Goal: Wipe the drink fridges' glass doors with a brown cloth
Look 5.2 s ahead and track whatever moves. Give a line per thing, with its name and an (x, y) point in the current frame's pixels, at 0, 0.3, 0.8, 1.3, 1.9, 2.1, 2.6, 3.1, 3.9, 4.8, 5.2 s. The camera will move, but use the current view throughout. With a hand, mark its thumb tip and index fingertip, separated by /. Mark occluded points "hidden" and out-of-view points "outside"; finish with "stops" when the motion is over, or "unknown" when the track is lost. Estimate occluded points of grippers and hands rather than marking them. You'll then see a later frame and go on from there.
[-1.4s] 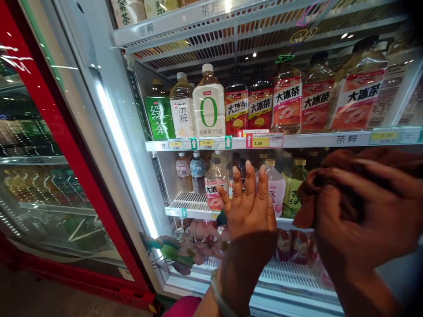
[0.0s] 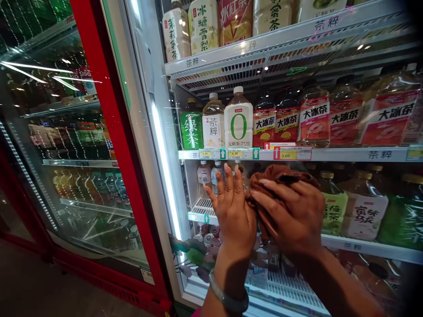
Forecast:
brown cloth: (279, 192) (279, 173) (256, 169) (238, 171) (234, 183) (241, 170) (222, 165) (234, 154) (246, 147) (266, 125) (285, 121)
left hand: (241, 196)/(239, 169) (233, 194)/(229, 169) (224, 192)/(219, 168) (211, 191)/(204, 168) (205, 191)/(199, 170) (200, 191)/(194, 170) (194, 191)/(186, 172) (202, 191)/(195, 169) (203, 173)/(195, 150) (219, 147)/(211, 121) (243, 147)/(244, 113)
right hand: (261, 201)/(260, 190) (259, 186)/(258, 175) (237, 182)/(234, 171) (221, 190)/(215, 181) (220, 198)/(211, 191) (220, 187)/(215, 179) (202, 183)/(197, 176) (212, 173)/(207, 165) (225, 168)/(217, 162) (247, 149)/(238, 143) (269, 143)/(258, 137)

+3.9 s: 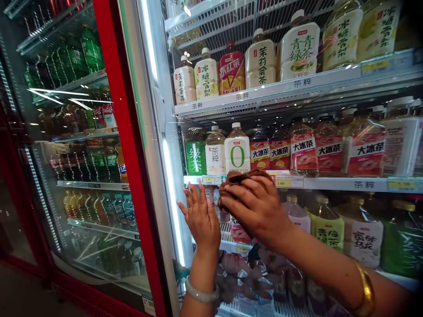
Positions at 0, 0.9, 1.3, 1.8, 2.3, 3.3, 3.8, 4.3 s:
brown cloth: (243, 183) (258, 167) (272, 165) (315, 158) (362, 163) (391, 146) (397, 145) (400, 158)
left hand: (207, 202)/(200, 183) (221, 180)/(213, 159) (241, 181)/(240, 156) (266, 177)/(269, 148) (295, 166)/(302, 132) (308, 164)/(314, 130) stops
right hand: (226, 202)/(219, 196) (244, 187)/(236, 182) (261, 183)/(252, 178) (296, 178)/(286, 172) (333, 179)/(325, 172) (352, 171)/(353, 162) (353, 170)/(356, 161) (366, 184)/(363, 178)

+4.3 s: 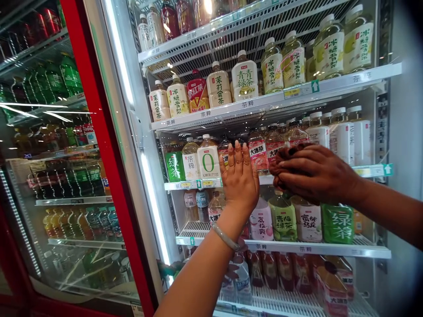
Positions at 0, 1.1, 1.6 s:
brown cloth: (296, 160) (320, 147) (332, 149)
left hand: (253, 167)/(247, 144) (277, 163)/(278, 138) (284, 163)/(284, 137)
right hand: (283, 179)/(278, 175) (301, 165)/(300, 157) (310, 168)/(311, 158)

